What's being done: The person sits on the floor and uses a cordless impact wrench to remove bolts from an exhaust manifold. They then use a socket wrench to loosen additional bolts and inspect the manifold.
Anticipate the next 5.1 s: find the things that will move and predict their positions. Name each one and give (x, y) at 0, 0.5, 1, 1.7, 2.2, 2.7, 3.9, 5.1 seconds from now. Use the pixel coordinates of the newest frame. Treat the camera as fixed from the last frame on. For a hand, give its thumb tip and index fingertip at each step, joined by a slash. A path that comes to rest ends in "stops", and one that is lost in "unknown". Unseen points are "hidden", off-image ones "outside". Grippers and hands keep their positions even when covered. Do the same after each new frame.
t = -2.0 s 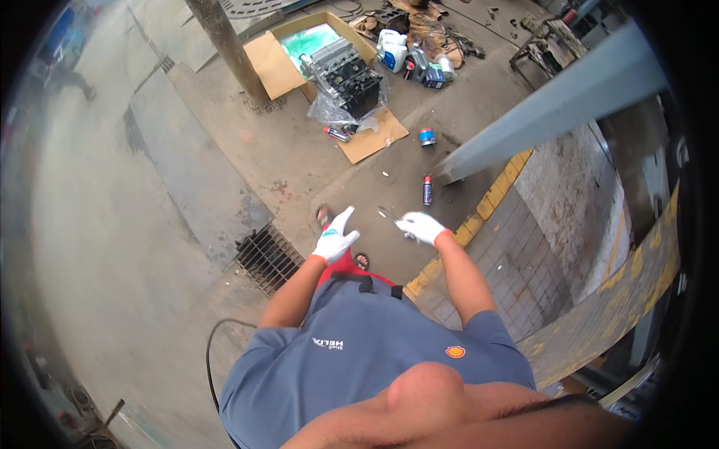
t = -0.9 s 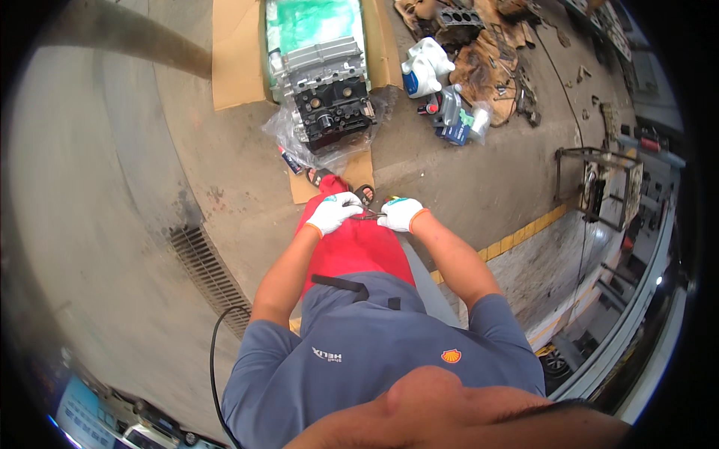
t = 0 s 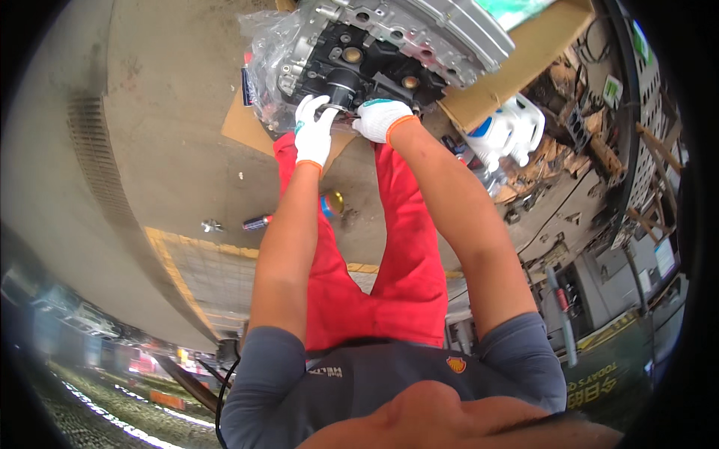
metal oil filter wrench: (343, 111) (353, 117) (355, 120) (360, 122) (349, 119) (363, 122) (353, 118) (371, 181)
left hand: (330, 117)/(328, 99) (334, 95)/(333, 103) (340, 96)/(322, 106) (335, 95)/(323, 103) (323, 93)/(343, 94) (337, 93)/(323, 102) (321, 92)/(341, 91) (279, 167)/(279, 163)
right hand: (355, 123)/(364, 121) (368, 126)/(376, 127) (367, 135)/(377, 133) (370, 136)/(382, 135) (364, 124)/(367, 126) (372, 135)/(385, 132) (370, 133)/(372, 132) (379, 198)/(387, 197)

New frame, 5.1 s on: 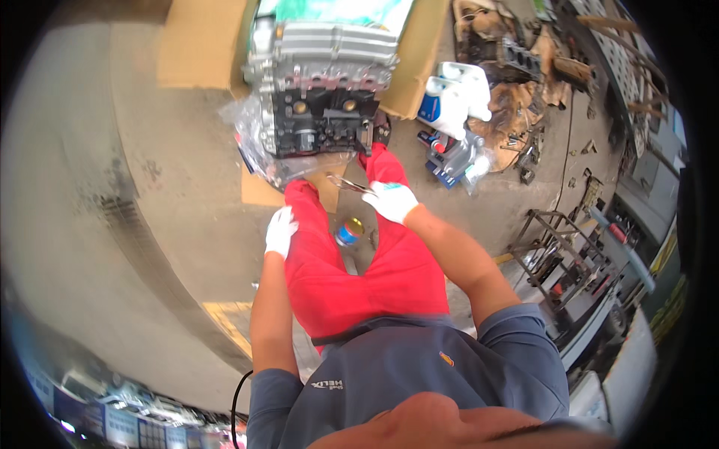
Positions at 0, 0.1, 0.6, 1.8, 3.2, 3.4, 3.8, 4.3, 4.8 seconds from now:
metal oil filter wrench: (348, 184) (396, 180) (397, 234) (464, 193) stops
left hand: (287, 204)/(288, 202) (246, 222)/(249, 219) (176, 236)/(178, 232) (312, 238)/(306, 237) (489, 165)/(471, 162) (523, 151)/(510, 138) (598, 144)/(589, 134) (611, 124)/(606, 112) (553, 157)/(541, 152)
right hand: (364, 196)/(373, 194) (414, 214)/(421, 214) (425, 269)/(421, 271) (446, 308)/(438, 308) (506, 272)/(502, 273) (514, 265)/(510, 266) (535, 261)/(530, 262) (569, 226)/(565, 226) (575, 213)/(570, 214)

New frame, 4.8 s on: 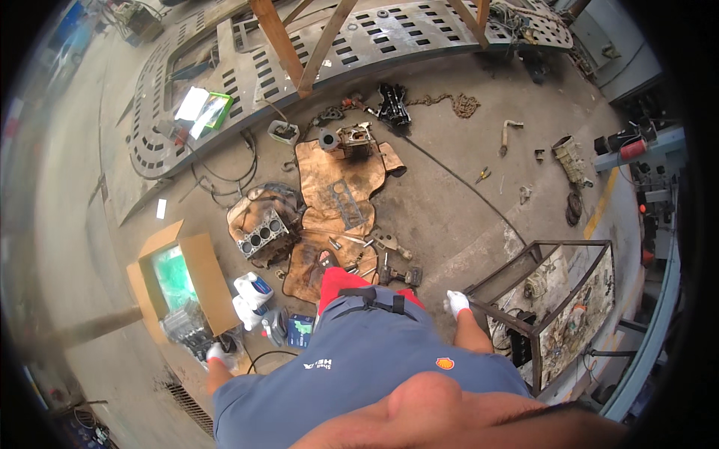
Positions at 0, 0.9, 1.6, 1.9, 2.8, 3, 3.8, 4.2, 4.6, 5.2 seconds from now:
cylinder head with rusty exhaust manifold: (349, 140) (349, 140) (351, 141) (356, 152) (388, 173) (396, 182) (394, 193) stops
left hand: (222, 332)/(227, 330) (327, 199)/(319, 200) (328, 148)/(319, 154) (331, 152)/(326, 161) (401, 191)/(399, 198) (420, 197)/(419, 203) (419, 200)/(421, 209) (440, 251)/(436, 260) (465, 318)/(460, 327) (386, 333)/(381, 335)
right hand: (448, 288)/(445, 291) (452, 167)/(454, 172) (384, 124)/(389, 135) (375, 132)/(378, 141) (382, 144)/(383, 143) (379, 159)/(381, 157) (380, 161)/(381, 158) (420, 183)/(415, 174) (430, 157)/(430, 156) (471, 215)/(474, 210)

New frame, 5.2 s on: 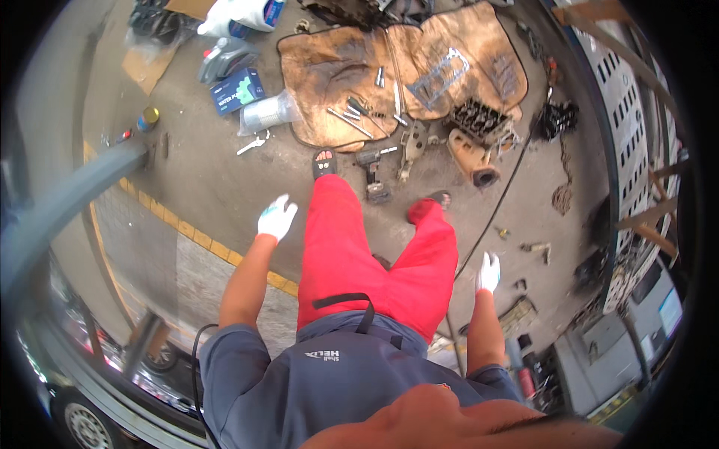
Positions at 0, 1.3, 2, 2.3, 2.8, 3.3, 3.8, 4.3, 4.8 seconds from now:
cordless impact wrench: (373, 176) (361, 169) (397, 209) (414, 207) (426, 218) (439, 219) (431, 200) (418, 207) (437, 203)
flat metal mounting bracket: (412, 147) (412, 147) (412, 147) (412, 147) (413, 144) (426, 194) (412, 211) stops
dark steel socket: (389, 149) hidden (383, 151) (384, 156) (385, 166) (386, 176) stops
chrome deep socket: (400, 120) (400, 120) (400, 120) (400, 120) (400, 120) (400, 120) (400, 121) (415, 132) (430, 144)
left hand: (295, 206)/(288, 198) (375, 151)/(369, 152) (386, 133)/(383, 137) (399, 160)/(390, 147) (407, 166)/(399, 156) (421, 204)/(417, 198) (394, 120)/(397, 117) (400, 118)/(406, 109) (429, 133)/(428, 136)
right hand: (485, 253)/(488, 251) (362, 180)/(372, 171) (400, 215)/(399, 199) (417, 215)/(420, 200) (424, 229)/(434, 210) (432, 230)/(442, 215) (428, 211)/(435, 193) (414, 219)/(424, 197) (425, 212)/(436, 197)

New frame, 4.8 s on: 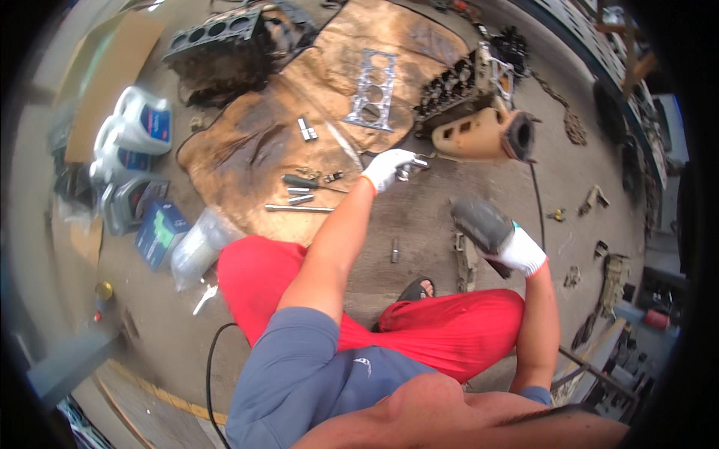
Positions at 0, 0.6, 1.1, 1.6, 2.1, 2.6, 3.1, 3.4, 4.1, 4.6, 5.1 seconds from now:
cordless impact wrench: (484, 228) (479, 201) (487, 209) (473, 208) (477, 209) (542, 213) (515, 235) (508, 224) (497, 206) (477, 215) (491, 193)
chrome deep socket: (417, 163) (443, 156) (456, 167) (458, 150) (457, 155) (508, 140) (497, 192) (497, 185) (485, 170) (469, 177) (489, 155)
left hand: (405, 152)/(408, 157) (427, 126)/(431, 140) (445, 137)/(448, 152) (451, 137)/(476, 149) (452, 146)/(473, 156) (521, 156)/(523, 149) (498, 208)/(497, 197) (461, 186)/(458, 176) (445, 174)/(440, 165) (460, 188)/(453, 178) (500, 150)/(523, 123)
right hand: (479, 254)/(478, 222) (462, 217)/(459, 200) (464, 226)/(463, 212) (472, 212)/(473, 193) (473, 218)/(470, 198) (510, 222)/(520, 197) (497, 241)/(495, 224) (493, 232)/(488, 217) (486, 216)/(476, 201) (468, 221)/(463, 206) (484, 196)/(474, 189)

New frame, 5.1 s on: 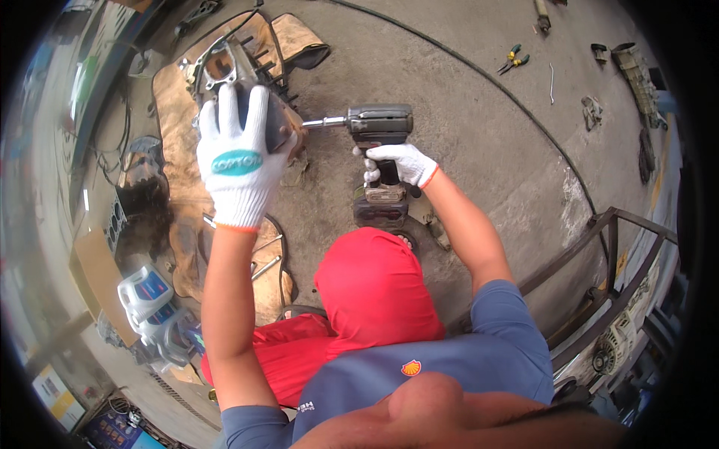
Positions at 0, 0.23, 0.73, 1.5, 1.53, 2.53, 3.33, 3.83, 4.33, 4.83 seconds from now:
cylinder head with rusty exhaust manifold: (249, 99) (248, 99) (242, 110) (243, 108) (243, 108) (243, 105) (236, 118) stops
cordless impact wrench: (380, 140) (373, 140) (359, 147) (362, 144) (362, 142) (364, 140) (379, 155) (388, 168) (388, 184) (374, 143)
chrome deep socket: (319, 122) (312, 128) (298, 141) (300, 139) (300, 137) (302, 136) (319, 150) (329, 161) (331, 168) (301, 128)
left hand: (286, 137)/(262, 90) (274, 147)/(261, 99) (255, 166)/(245, 122) (259, 158)/(248, 119) (259, 158)/(248, 118) (259, 160)/(252, 120) (300, 159)/(308, 152) (308, 161)/(312, 156) (297, 162)/(299, 163) (253, 189)/(261, 184)
right hand: (371, 155)/(356, 154) (364, 155)/(351, 157) (352, 161)/(345, 166) (353, 166)/(343, 157) (352, 163)/(344, 158) (355, 156)/(351, 159) (375, 174)/(358, 179) (382, 189)/(363, 190) (377, 204)/(361, 201) (365, 166)/(345, 164)

